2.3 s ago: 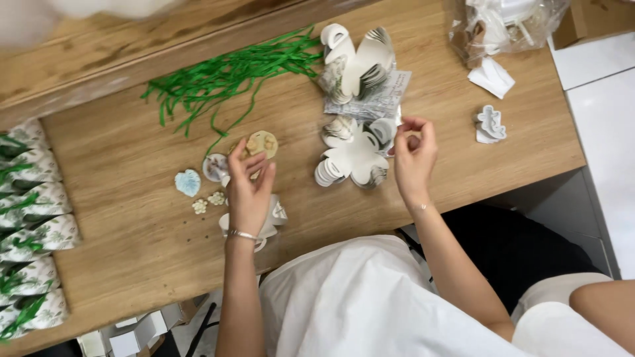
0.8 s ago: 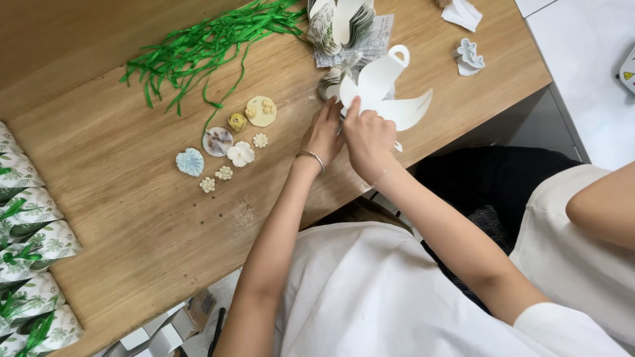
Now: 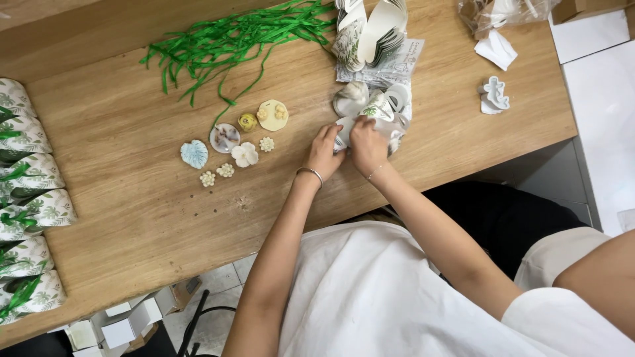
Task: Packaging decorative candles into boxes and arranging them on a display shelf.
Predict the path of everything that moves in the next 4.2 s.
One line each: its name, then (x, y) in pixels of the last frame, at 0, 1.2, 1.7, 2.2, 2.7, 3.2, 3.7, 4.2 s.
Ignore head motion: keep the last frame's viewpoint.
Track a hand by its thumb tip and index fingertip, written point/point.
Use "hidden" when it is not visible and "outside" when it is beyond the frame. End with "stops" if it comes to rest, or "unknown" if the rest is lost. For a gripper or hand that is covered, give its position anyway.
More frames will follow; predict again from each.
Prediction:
round pale yellow decorated candle: (273, 115) (273, 115) (273, 115) (273, 115) (276, 118) (265, 159) (204, 255) outside
left hand: (342, 150)/(341, 126) (343, 153)/(322, 107) (333, 196)/(327, 168) (253, 253)/(252, 242) (241, 267)/(239, 257) (230, 210)/(233, 186) (161, 302)/(183, 256) outside
right hand: (357, 146)/(366, 122) (329, 124)/(362, 109) (343, 115)/(365, 115) (273, 139)/(285, 110) (266, 139)/(283, 108) (258, 188)/(262, 145) (213, 284)/(177, 247) outside

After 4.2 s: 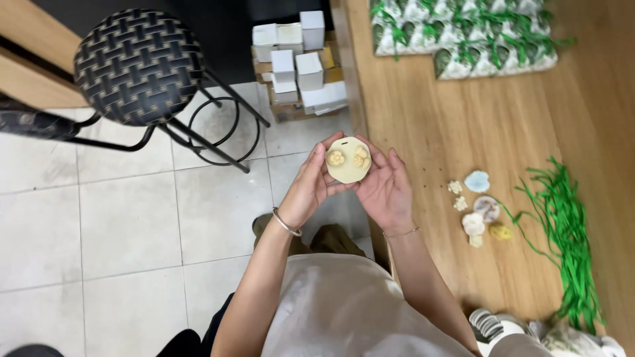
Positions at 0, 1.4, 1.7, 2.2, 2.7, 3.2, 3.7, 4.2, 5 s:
round pale yellow decorated candle: (348, 160) outside outside outside outside outside outside outside outside
left hand: (317, 146)/(343, 135) outside outside outside outside outside outside outside unknown
right hand: (393, 150)/(358, 138) outside outside outside outside outside outside outside outside

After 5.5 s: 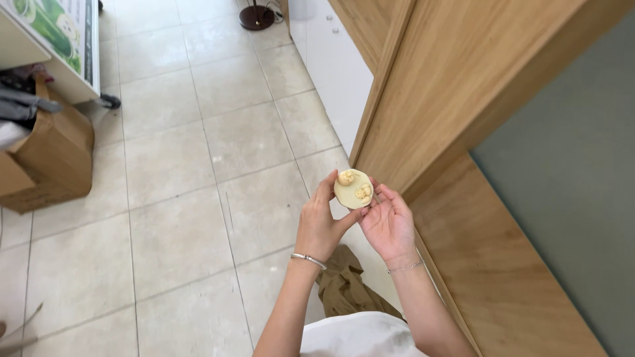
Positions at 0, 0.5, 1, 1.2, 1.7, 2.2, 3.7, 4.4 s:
round pale yellow decorated candle: (353, 188) (332, 22) outside outside outside outside outside hidden
left hand: (367, 211)/(334, 170) (341, 38)/(320, 22) outside outside outside outside outside (332, 43)/(348, 52)
right hand: (385, 187)/(370, 180) (359, 35)/(351, 32) outside outside outside outside outside (310, 66)/(315, 72)

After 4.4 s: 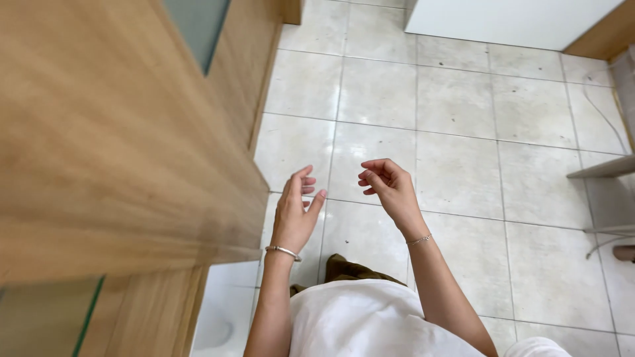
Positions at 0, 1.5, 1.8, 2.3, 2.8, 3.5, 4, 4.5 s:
left hand: (324, 193)/(311, 169) outside outside outside outside outside outside outside
right hand: (368, 171)/(363, 167) outside outside outside outside outside outside outside

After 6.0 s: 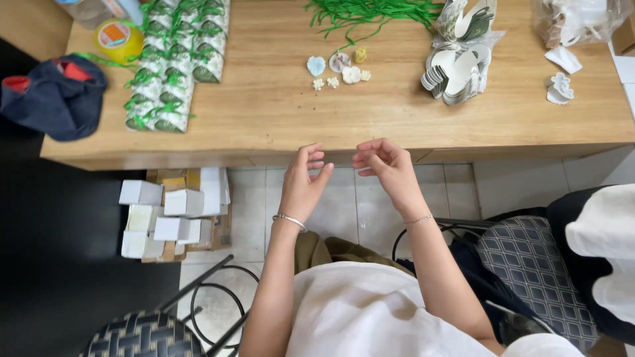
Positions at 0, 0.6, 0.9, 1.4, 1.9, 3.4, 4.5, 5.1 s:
white five-petal flower candle: (351, 74) (351, 74) (351, 74) (350, 74) (359, 22) (345, 15) outside outside
left hand: (332, 166)/(319, 145) (328, 92)/(322, 73) (330, 90)/(328, 72) (331, 87)/(326, 73) (353, 32)/(349, 20) (354, 27)/(331, 13) outside outside
right hand: (366, 151)/(360, 148) (370, 92)/(376, 82) (359, 90)/(368, 63) (348, 86)/(354, 63) (354, 31)/(366, 6) (355, 30)/outside (194, 356)/outside outside

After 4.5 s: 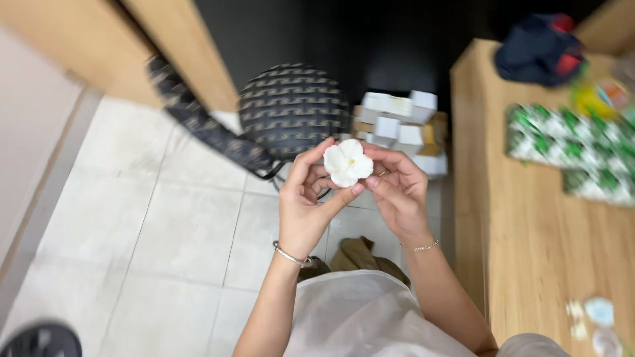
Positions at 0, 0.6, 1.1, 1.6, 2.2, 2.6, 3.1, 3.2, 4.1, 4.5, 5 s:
white five-petal flower candle: (348, 163) (88, 222) outside outside outside outside hidden hidden hidden hidden hidden
left hand: (359, 190)/(333, 142) (119, 223)/(60, 232) outside outside outside outside unknown
right hand: (371, 179)/(369, 151) (127, 206)/(100, 194) outside outside outside outside unknown

